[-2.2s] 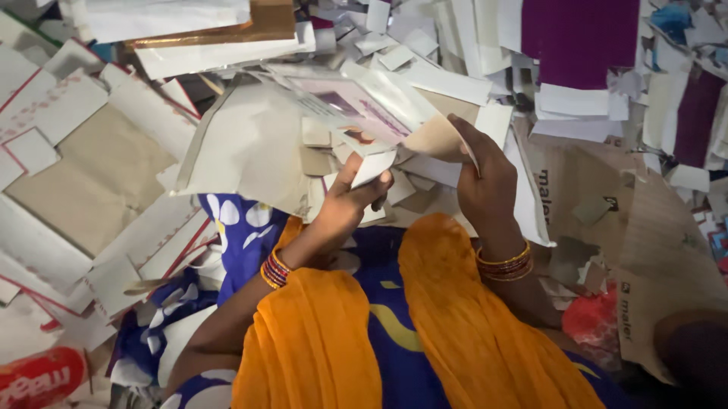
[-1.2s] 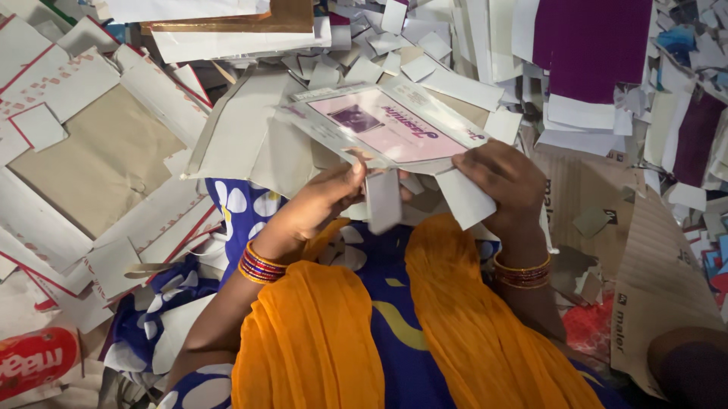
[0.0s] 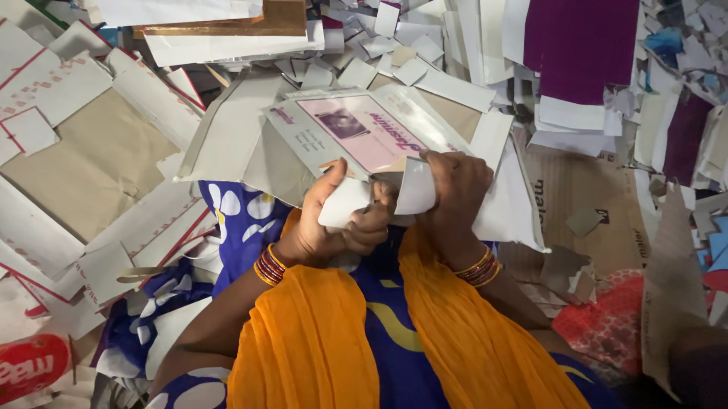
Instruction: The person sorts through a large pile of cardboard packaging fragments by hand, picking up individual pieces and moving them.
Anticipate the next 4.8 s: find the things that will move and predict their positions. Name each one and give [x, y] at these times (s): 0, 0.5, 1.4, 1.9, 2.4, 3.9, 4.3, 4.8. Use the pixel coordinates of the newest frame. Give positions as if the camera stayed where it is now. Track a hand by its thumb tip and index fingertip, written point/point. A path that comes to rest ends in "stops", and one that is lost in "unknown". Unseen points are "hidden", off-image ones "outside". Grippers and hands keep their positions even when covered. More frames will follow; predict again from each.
pink and grey Jasmine carton: [362, 134] [398, 129] [384, 88] [431, 97] [458, 92] [381, 107] [417, 113] [384, 118]
small white cardboard flap: [345, 202] hidden hidden [112, 162] stops
left hand: [339, 163]/[380, 206] [370, 189]/[403, 169] [340, 125]/[337, 77] [365, 162]/[411, 158] [366, 183]/[392, 147] [313, 163]/[336, 149] [361, 215]/[359, 191] [396, 180]/[403, 126]
right hand: [412, 178]/[426, 154] [475, 158]/[501, 147] [445, 176]/[443, 174] [558, 169]/[502, 122] [506, 163]/[509, 145] [416, 171]/[417, 156] [421, 184]/[416, 188] [405, 196]/[404, 177]

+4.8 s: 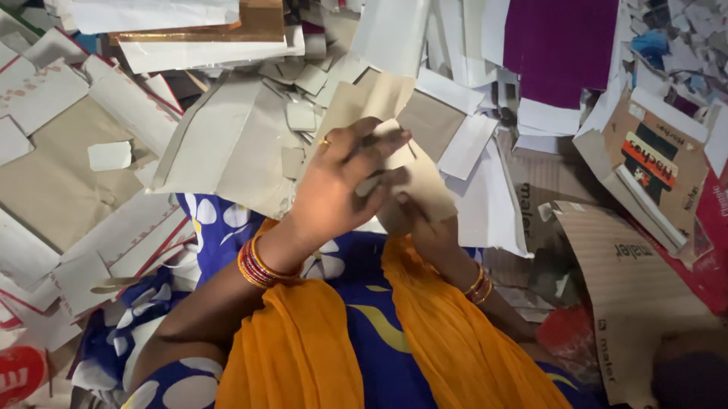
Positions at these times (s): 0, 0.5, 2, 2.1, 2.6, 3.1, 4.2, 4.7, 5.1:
pink and grey Jasmine carton: [381, 119] [395, 99] [449, 101] [443, 98] [393, 77] [362, 83] [399, 85] [417, 118] [422, 117]
left hand: [393, 182]/[401, 127] [377, 189]/[395, 178] [395, 223]/[421, 184] [395, 227]/[422, 189] [408, 183]/[404, 102] [333, 152]/[332, 134] [308, 126]/[275, 81] [310, 142]/[308, 108] [303, 135]/[304, 106]
right hand: [402, 198]/[400, 179] [458, 172]/[461, 159] [425, 145]/[443, 108] [437, 141]/[444, 117] [460, 166]/[424, 148] [386, 205]/[384, 177] [485, 173]/[515, 139] [543, 165]/[529, 146] [536, 164]/[515, 155]

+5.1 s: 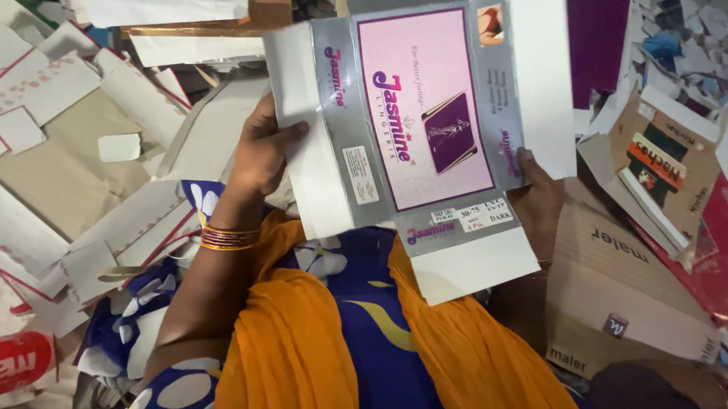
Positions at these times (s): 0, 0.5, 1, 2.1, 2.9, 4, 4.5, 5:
pink and grey Jasmine carton: [423, 110] [384, 70] [403, 67] [403, 92] [585, 25] [541, 52] stops
pink and grey Jasmine carton: [390, 101] [390, 101] [390, 101] [390, 101] [390, 101] [440, 72] [424, 95] [387, 109]
left hand: [307, 130]/[307, 101] [297, 121]/[289, 94] [332, 148]/[325, 114] [268, 74]/[281, 87] [328, 157]/[329, 144] [331, 178]/[331, 155] [373, 137]/[360, 125] [344, 176]/[344, 160]
right hand: [540, 155]/[519, 148] [496, 167]/[497, 142] [491, 173]/[506, 147] [533, 163]/[539, 134] [541, 107]/[551, 106] [522, 108]/[552, 80] [490, 157]/[509, 132] [488, 156]/[492, 145]

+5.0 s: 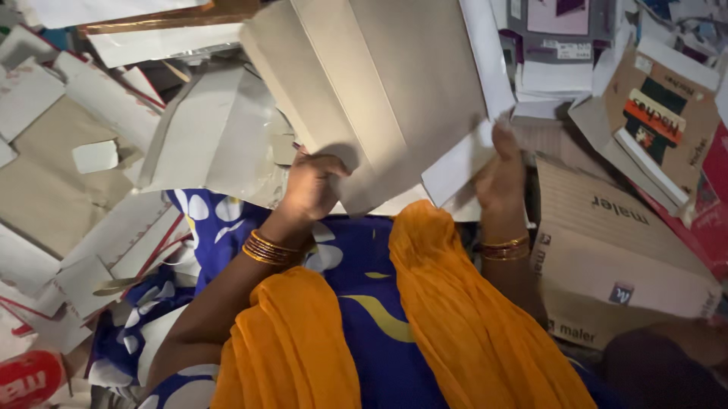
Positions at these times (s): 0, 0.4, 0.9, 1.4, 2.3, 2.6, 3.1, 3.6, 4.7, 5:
pink and grey Jasmine carton: [381, 91] [360, 80] [388, 79] [399, 92] [398, 95] [482, 55] [368, 62] [352, 89] [422, 60] [431, 68]
left hand: [342, 170]/[340, 152] [315, 151]/[304, 131] [301, 115]/[223, 63] [390, 195]/[407, 155] [350, 169]/[378, 154] [347, 168]/[377, 148] [304, 114]/[361, 112] [306, 119]/[320, 108] [335, 129]/[353, 123] [318, 118]/[348, 121]
right hand: [496, 131]/[500, 118] [466, 156]/[455, 132] [457, 161]/[504, 89] [454, 146]/[471, 118] [431, 155]/[435, 133] [482, 131]/[490, 119] [441, 198]/[412, 177] [428, 201]/[389, 179] [552, 142]/[513, 84] [529, 112]/[528, 85]

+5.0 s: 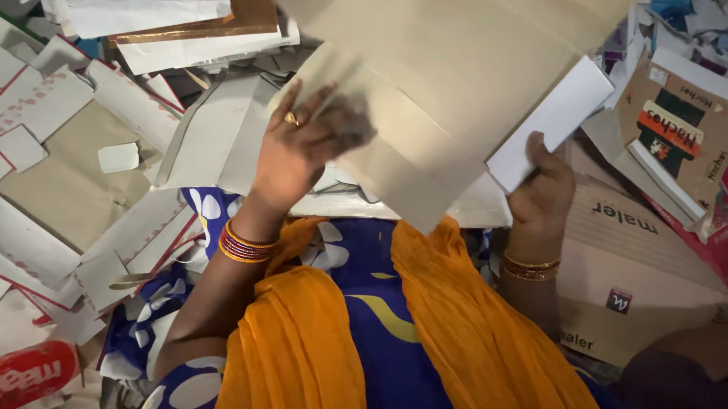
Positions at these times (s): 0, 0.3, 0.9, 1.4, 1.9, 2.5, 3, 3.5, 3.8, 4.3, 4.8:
pink and grey Jasmine carton: [449, 85] [437, 77] [368, 92] [365, 91] [385, 97] [392, 83] [501, 73] [455, 110] [377, 52] [373, 41] [377, 48]
left hand: [337, 128]/[366, 133] [380, 177]/[394, 126] [404, 212]/[415, 195] [374, 180]/[396, 151] [380, 177]/[387, 153] [407, 165]/[420, 125] [393, 177]/[388, 123] [360, 158]/[376, 106] [348, 122]/[347, 103] [330, 123]/[342, 117] [298, 135]/[300, 128]
right hand: [541, 131]/[540, 104] [459, 149]/[458, 132] [425, 150]/[403, 149] [411, 167]/[409, 150] [422, 166]/[426, 151] [430, 180]/[427, 163] [477, 151]/[493, 134] [430, 193]/[428, 181] [412, 211]/[408, 183] [460, 137]/[469, 111] [564, 139]/[489, 125]

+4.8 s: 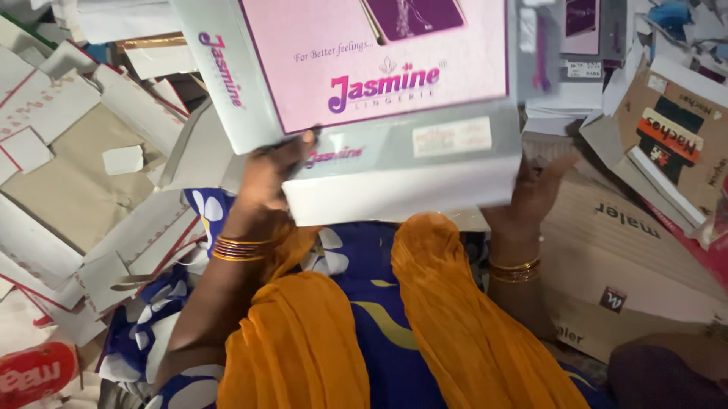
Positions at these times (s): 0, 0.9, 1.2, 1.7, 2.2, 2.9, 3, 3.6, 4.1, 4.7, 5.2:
pink and grey Jasmine carton: [387, 57] [376, 103] [405, 71] [373, 66] [418, 118] [376, 91] [360, 73] [357, 62] [411, 73] [608, 156] [503, 268]
left hand: [306, 141]/[307, 134] [296, 155]/[295, 151] [293, 160]/[290, 123] [310, 141]/[295, 123] [307, 163]/[301, 150] [277, 151]/[279, 147] [267, 138]/[269, 135] [284, 138]/[280, 129] [293, 137]/[296, 135] [378, 148]/[404, 135] [379, 207]/[399, 193]
right hand: [573, 150]/[497, 135] [505, 165]/[516, 142] [527, 151]/[554, 120] [474, 162]/[492, 133] [523, 171]/[538, 133] [555, 154]/[553, 119] [580, 154]/[541, 127] [469, 163]/[468, 140] [574, 162]/[579, 144] [543, 210]/[537, 211] [544, 202]/[537, 196]

